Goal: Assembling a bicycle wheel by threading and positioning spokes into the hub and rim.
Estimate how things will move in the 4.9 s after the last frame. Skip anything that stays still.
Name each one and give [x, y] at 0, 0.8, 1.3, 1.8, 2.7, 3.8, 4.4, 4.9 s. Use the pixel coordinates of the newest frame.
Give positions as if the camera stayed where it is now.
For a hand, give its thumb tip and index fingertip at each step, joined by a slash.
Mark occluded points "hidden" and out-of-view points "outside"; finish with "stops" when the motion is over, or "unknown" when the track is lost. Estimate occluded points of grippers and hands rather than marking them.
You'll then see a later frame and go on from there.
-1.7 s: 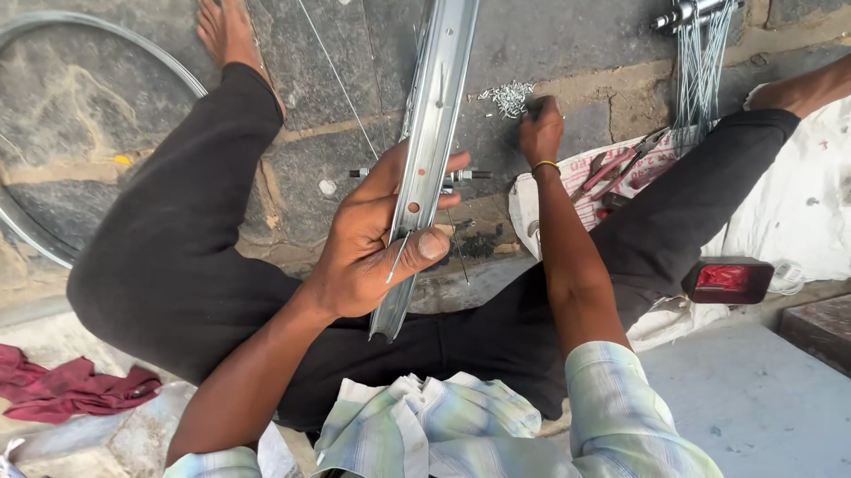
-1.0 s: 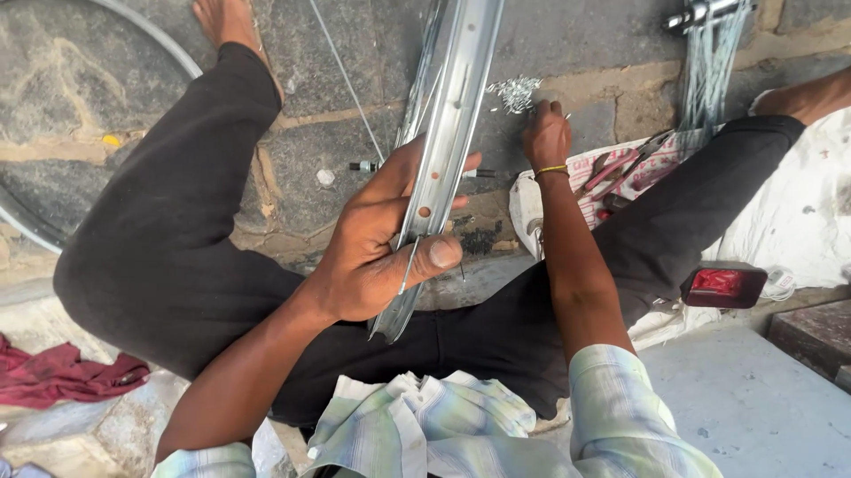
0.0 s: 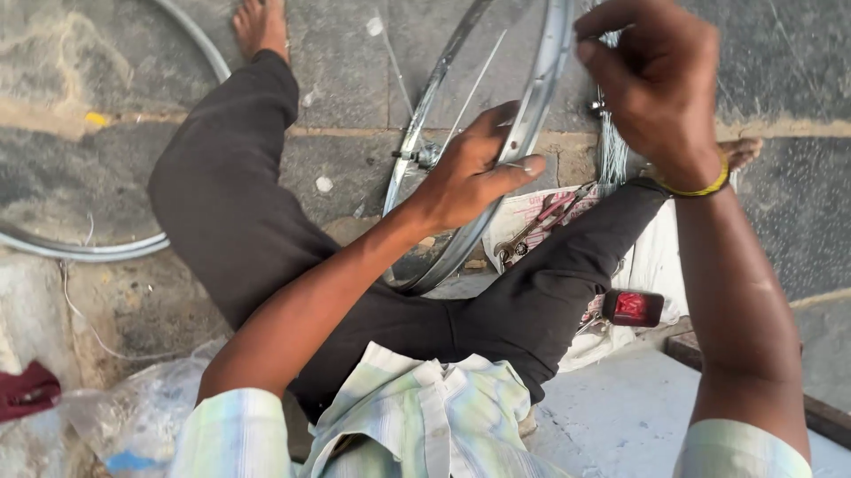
partly laced silver bicycle wheel: [485, 119] [478, 125] [475, 133] [473, 134] [471, 130] [461, 127] [451, 95] [463, 132]
left hand: [535, 170]/[522, 173] [538, 174]/[538, 167] [534, 174]/[538, 160] [527, 172]/[530, 165] [534, 166]/[532, 168] [532, 170]/[542, 148] [504, 158]/[518, 141] [517, 151]/[524, 119]

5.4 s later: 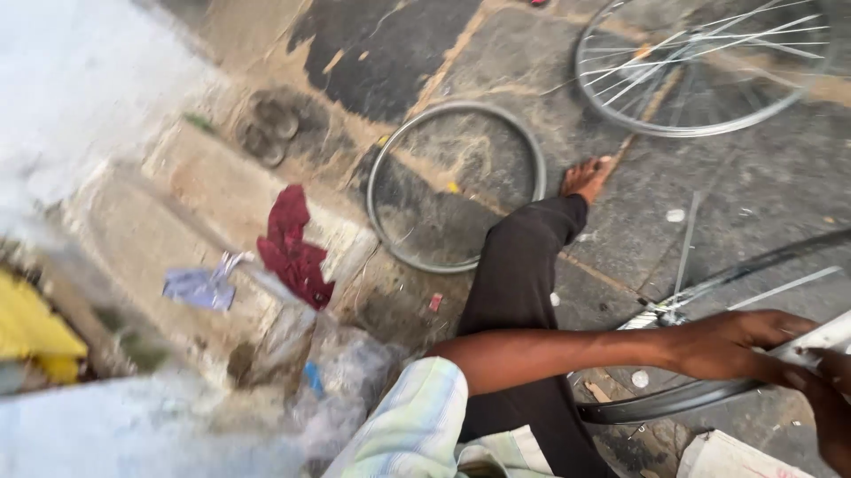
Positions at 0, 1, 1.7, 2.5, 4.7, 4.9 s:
partly laced silver bicycle wheel: [751, 325] [817, 273] [817, 257] [749, 315] [814, 302] [794, 313]
left hand: [799, 380]/[830, 361] [779, 320]/[785, 251] [790, 301]/[787, 236] [774, 358]/[786, 311] [834, 379]/[830, 329] [830, 389]/[829, 339]
right hand: [796, 375]/[803, 374] [703, 278]/[741, 271] [716, 280]/[722, 277] [760, 321]/[758, 313] outside outside

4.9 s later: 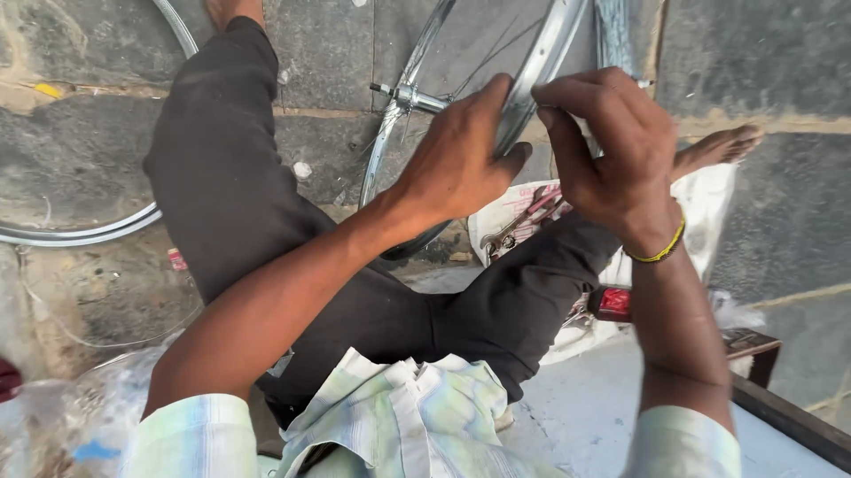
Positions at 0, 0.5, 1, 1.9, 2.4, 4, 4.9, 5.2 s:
partly laced silver bicycle wheel: [476, 90] [483, 96] [480, 90] [482, 63] [474, 80] [460, 64] [454, 96] [453, 94]
left hand: [526, 153]/[509, 103] [532, 156]/[538, 102] [528, 160]/[540, 100] [509, 158]/[496, 62] [518, 152]/[514, 81] [504, 138]/[491, 106] [514, 162]/[503, 129] [515, 158]/[505, 130]
right hand: [558, 105]/[560, 93] [556, 122]/[579, 117] [553, 111]/[600, 122] [469, 101]/[475, 73] [476, 95]/[482, 104] [552, 76]/[552, 68] [516, 140]/[567, 127] [515, 140]/[546, 115]

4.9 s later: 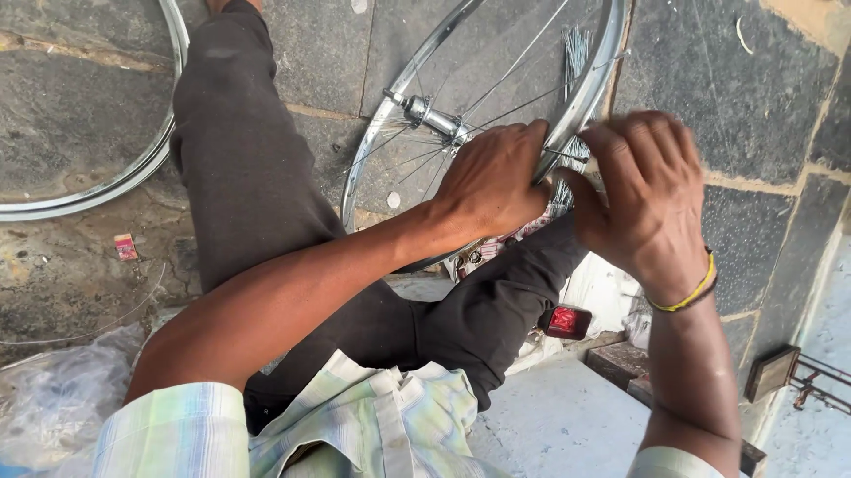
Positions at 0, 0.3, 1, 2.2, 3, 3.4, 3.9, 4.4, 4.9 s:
partly laced silver bicycle wheel: [485, 113] [485, 111] [494, 112] [520, 51] [549, 61] [547, 76] [524, 74] [520, 56] [536, 118]
left hand: [536, 184]/[528, 151] [536, 180]/[531, 152] [544, 163]/[535, 117] [505, 116]/[471, 39] [534, 128]/[516, 59] [521, 153]/[525, 97] [516, 151]/[497, 111] [517, 144]/[497, 122] [549, 177]/[547, 136]
right hand: [552, 166]/[600, 160] [559, 167]/[590, 148] [571, 139]/[599, 122] [421, 76]/[448, 59] [478, 84]/[473, 65] [482, 95]/[471, 80] [459, 149]/[466, 146] [445, 147]/[453, 149] [610, 152]/[627, 142]

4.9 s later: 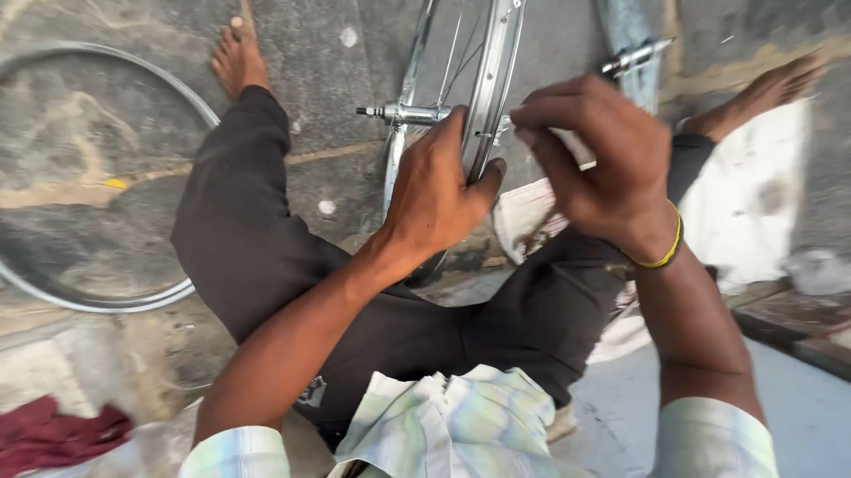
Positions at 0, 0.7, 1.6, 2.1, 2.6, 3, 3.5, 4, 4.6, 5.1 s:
partly laced silver bicycle wheel: [459, 113] [434, 106] [375, 131] [388, 103] [400, 122] [434, 132] [443, 128] [442, 125] [443, 122] [430, 112]
left hand: [498, 164]/[478, 125] [498, 174]/[483, 141] [430, 129]/[404, 91] [426, 133]/[404, 78] [452, 140]/[428, 82] [489, 164]/[472, 136] [502, 168]/[489, 132] [502, 171]/[493, 137] [500, 175]/[496, 140] [489, 171]/[465, 100]
right hand: [528, 124]/[529, 111] [517, 151]/[547, 140] [445, 223]/[434, 213] [381, 214]/[375, 203] [363, 190]/[361, 178] [537, 92]/[539, 88] [504, 136]/[496, 135] [493, 146]/[542, 143] [494, 140]/[552, 148] [455, 181]/[447, 147]

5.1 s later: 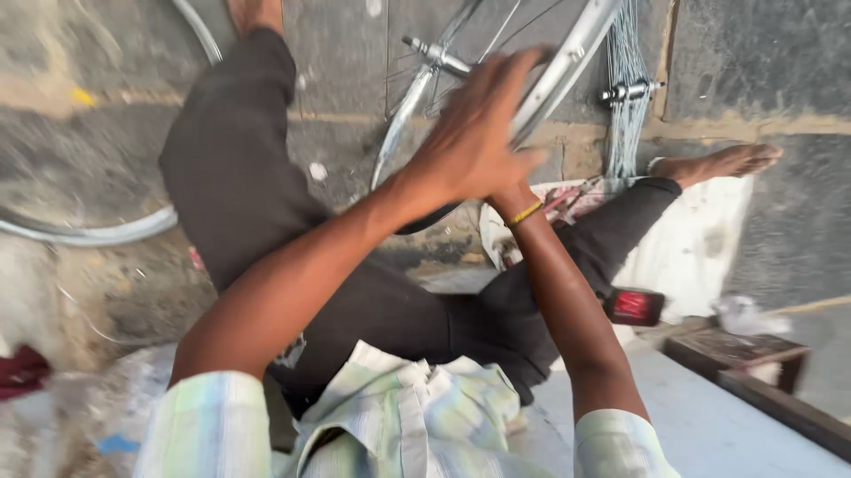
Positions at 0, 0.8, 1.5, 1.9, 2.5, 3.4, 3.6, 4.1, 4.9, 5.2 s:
partly laced silver bicycle wheel: [499, 73] [520, 73] [522, 74] [512, 57] [497, 57] [487, 105] stops
left hand: [542, 154]/[540, 70] [515, 157]/[518, 89] [533, 146]/[516, 123] [525, 149]/[500, 131] [525, 142]/[521, 92] [541, 176]/[532, 152] [542, 180]/[535, 158] [537, 181]/[537, 154] [541, 186]/[541, 163] [545, 187]/[541, 159]
right hand: [472, 165]/[474, 127] [481, 86]/[487, 68] [536, 112]/[540, 108] [467, 147]/[470, 134] [464, 135]/[464, 126] [577, 149]/[572, 140] [569, 151]/[566, 141] [571, 155]/[548, 134] [573, 167]/[623, 190] [567, 165]/[576, 144]

